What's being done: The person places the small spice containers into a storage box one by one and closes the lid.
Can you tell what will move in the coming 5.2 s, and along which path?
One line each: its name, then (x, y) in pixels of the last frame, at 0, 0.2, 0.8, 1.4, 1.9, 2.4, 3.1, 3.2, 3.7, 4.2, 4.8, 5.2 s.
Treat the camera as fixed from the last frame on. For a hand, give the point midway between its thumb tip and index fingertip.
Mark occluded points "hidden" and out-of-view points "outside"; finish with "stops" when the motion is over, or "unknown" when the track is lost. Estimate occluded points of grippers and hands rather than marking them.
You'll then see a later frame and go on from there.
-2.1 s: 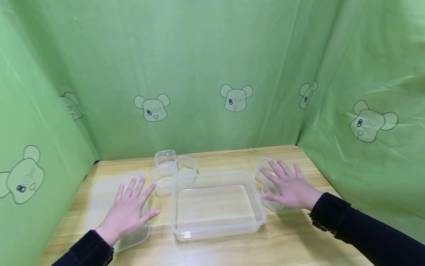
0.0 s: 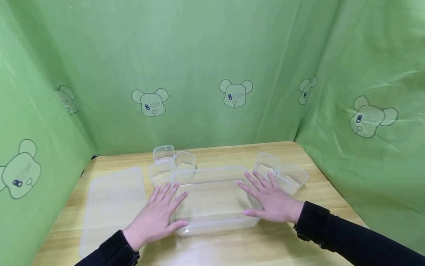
small clear plastic container: (282, 185) (282, 185) (282, 185) (282, 185) (282, 185) (282, 185) (282, 185) (282, 185) (282, 185) (282, 185) (273, 188) (272, 190)
left hand: (198, 205) (200, 206) (208, 212) (212, 216) (207, 223) stops
right hand: (251, 195) (250, 196) (248, 201) (244, 209) (246, 208) (249, 212) (256, 218) (255, 219) (256, 204) (267, 184) (274, 185) (273, 188)

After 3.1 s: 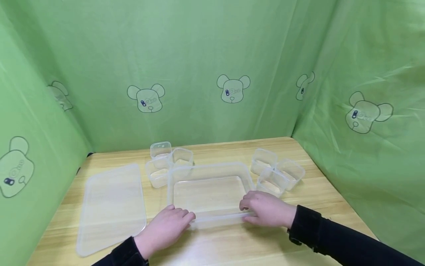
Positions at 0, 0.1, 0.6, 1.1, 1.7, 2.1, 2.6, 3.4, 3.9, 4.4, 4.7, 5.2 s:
small clear plastic container: (273, 183) (273, 183) (273, 183) (273, 183) (271, 185) (270, 187) (270, 187) (268, 177) (262, 169) (252, 163) (244, 162) (238, 164)
right hand: (253, 214) (253, 214) (254, 200) (264, 180) (271, 181) (270, 184) (273, 185) (277, 175) (273, 169) (262, 166) (255, 167) (249, 170)

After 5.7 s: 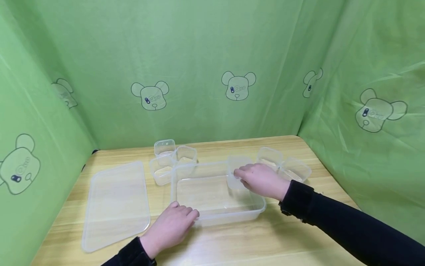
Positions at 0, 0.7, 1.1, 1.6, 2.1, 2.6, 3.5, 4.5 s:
small clear plastic container: (240, 173) (240, 182) (240, 184) (239, 181) stops
right hand: (250, 178) (251, 188) (252, 190) (251, 187) (252, 183) (252, 182) (250, 184) (263, 175)

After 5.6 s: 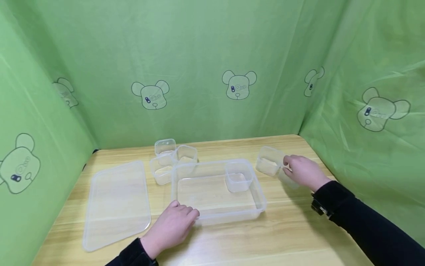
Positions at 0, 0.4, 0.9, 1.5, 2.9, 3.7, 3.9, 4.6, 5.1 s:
small clear plastic container: (294, 174) (294, 174) (293, 173) (292, 174) (290, 170) (283, 166) (279, 166) (266, 169) (253, 174)
right hand: (294, 167) (295, 169) (296, 174) (296, 174) (298, 170) (290, 169) (287, 170) (274, 175) (264, 184)

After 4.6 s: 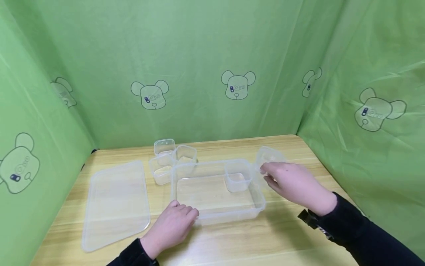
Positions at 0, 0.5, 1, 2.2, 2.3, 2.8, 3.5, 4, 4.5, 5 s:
small clear plastic container: (266, 168) (253, 173) (244, 180) (243, 195) (244, 196) (246, 198) stops
right hand: (274, 174) (263, 183) (257, 189) (255, 202) (255, 202) (257, 204) (255, 207) (256, 207) (260, 205) (259, 204)

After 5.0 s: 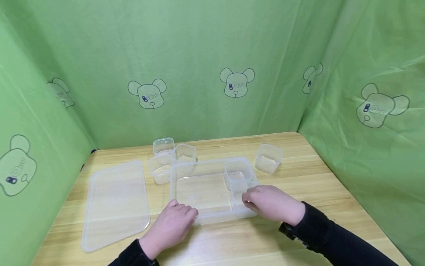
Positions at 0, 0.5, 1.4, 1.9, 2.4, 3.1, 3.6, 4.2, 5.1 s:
right hand: (259, 203) (256, 202) (263, 175) (274, 160) stops

